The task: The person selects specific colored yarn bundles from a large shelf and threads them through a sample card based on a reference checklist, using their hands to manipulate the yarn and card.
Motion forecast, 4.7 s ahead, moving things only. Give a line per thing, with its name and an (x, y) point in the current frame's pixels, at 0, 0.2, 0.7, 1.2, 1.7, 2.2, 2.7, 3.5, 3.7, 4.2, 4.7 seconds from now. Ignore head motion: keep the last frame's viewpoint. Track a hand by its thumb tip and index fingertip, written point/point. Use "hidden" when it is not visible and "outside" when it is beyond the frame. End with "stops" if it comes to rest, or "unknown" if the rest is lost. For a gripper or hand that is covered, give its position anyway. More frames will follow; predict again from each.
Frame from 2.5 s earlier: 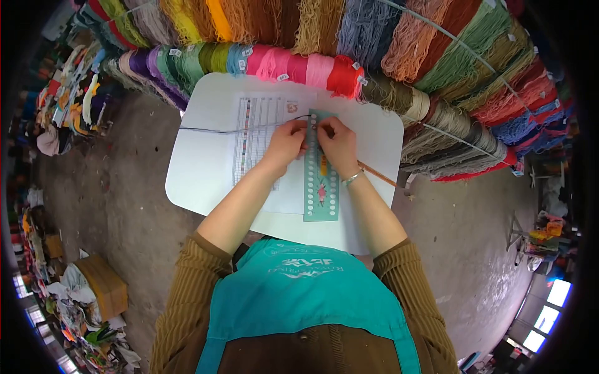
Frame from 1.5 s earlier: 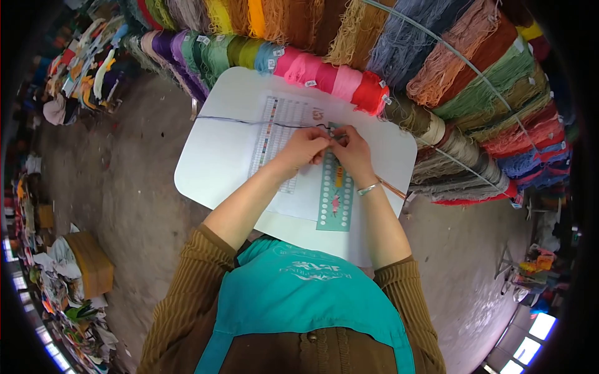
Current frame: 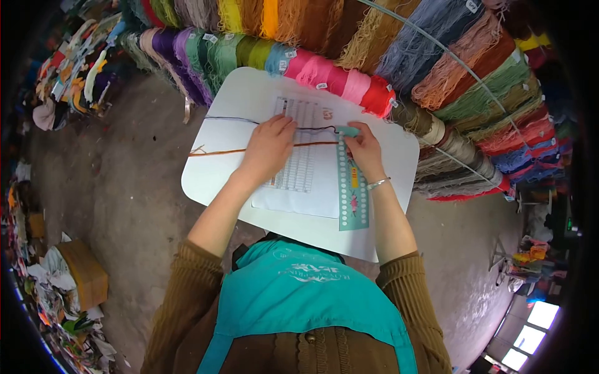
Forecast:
green perforated sample card: (353, 178) (353, 178) (368, 187) (394, 183) stops
orange-brown yarn strand: (239, 151) (252, 154) stops
navy blue yarn strand: hidden hidden hidden hidden hidden hidden hidden (546, 114) (454, 184) (436, 235) (483, 209)
left hand: (287, 143)/(294, 124) (303, 138)/(308, 120) (329, 162)/(325, 136) (341, 175)/(337, 149) (343, 176)/(340, 151) (345, 177)/(342, 152) (344, 177)/(343, 151) (345, 177)/(343, 151) (345, 177)/(342, 151) (429, 174)/(431, 162) (477, 211)/(473, 210)
right hand: (346, 139)/(350, 128) (347, 140)/(350, 127) (370, 143)/(378, 129) (495, 127)/(492, 123) unknown

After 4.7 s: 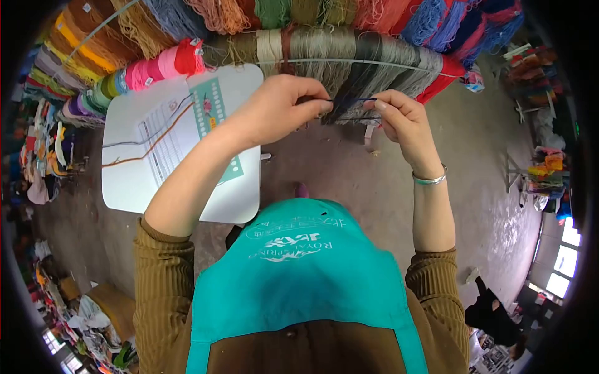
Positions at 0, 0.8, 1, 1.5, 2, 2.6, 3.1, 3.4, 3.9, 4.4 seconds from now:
navy blue yarn strand: (352, 100) (341, 51) (345, 47) (373, 53) (319, 43) (352, 2) outside outside (344, 2) outside
left hand: (326, 107)/(324, 110) outside/(344, 9) outside outside outside (290, 73)/(316, 78) (281, 81)/(302, 85) (264, 64)/(280, 73) (291, 111)/(294, 119) (290, 100)/(294, 98)
right hand: (378, 105)/(366, 107) (321, 134)/(318, 138) (318, 161)/(318, 161) (417, 24)/outside unknown

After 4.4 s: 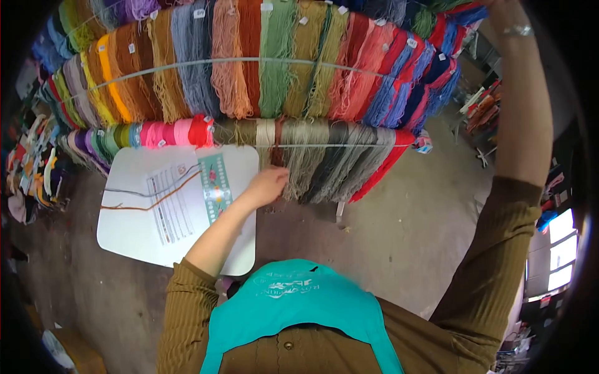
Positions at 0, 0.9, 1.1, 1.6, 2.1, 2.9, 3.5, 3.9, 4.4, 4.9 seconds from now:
navy blue yarn strand: (374, 89) (285, 164) (269, 165) (272, 195) (252, 207) (242, 177) (245, 177) (245, 177) (236, 178) (233, 176)
left hand: (285, 177)/(286, 175) (306, 123)/(311, 131) (269, 110)/(277, 114) (211, 146)/(216, 149) (228, 191)/(228, 192) (191, 179)/(198, 176) (196, 174)/(203, 169) (199, 175)/(203, 170) (194, 174)/(197, 173) (193, 171)/(197, 177)

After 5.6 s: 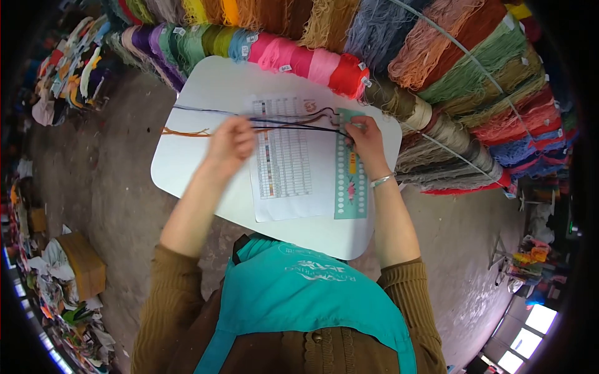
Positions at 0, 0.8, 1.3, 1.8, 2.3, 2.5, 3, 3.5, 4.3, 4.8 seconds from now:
navy blue yarn strand: (285, 126) (231, 138) (237, 135) stops
left hand: (243, 117)/(235, 129) (273, 145)/(274, 128) (271, 139)/(271, 123) (273, 140)/(273, 122) (273, 142)/(280, 120) (273, 142)/(284, 120) (302, 147)/(309, 126) (350, 189)/(355, 164) (350, 191)/(359, 169) (350, 192)/(358, 168)
right hand: (346, 125)/(351, 122) (347, 129)/(348, 127) (348, 128)/(347, 128) (348, 128)/(347, 129) (348, 129)/(347, 128) (348, 128)/(347, 129) (348, 130)/(347, 131) (349, 131)/(348, 130) (539, 155)/(542, 151) (542, 133)/(551, 134)

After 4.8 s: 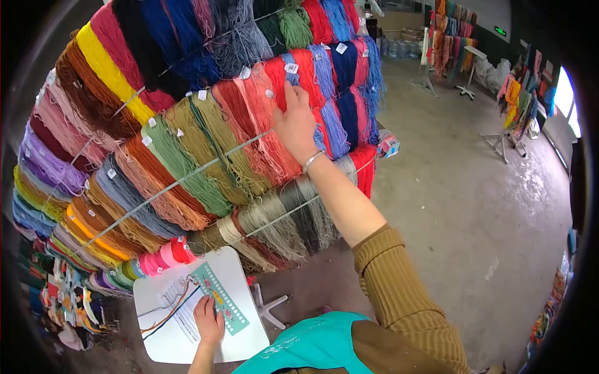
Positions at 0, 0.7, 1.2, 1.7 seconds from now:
right hand: (277, 108)/(289, 85) (284, 126)/(297, 99) (273, 127)/(284, 97) (274, 128)/(284, 96)

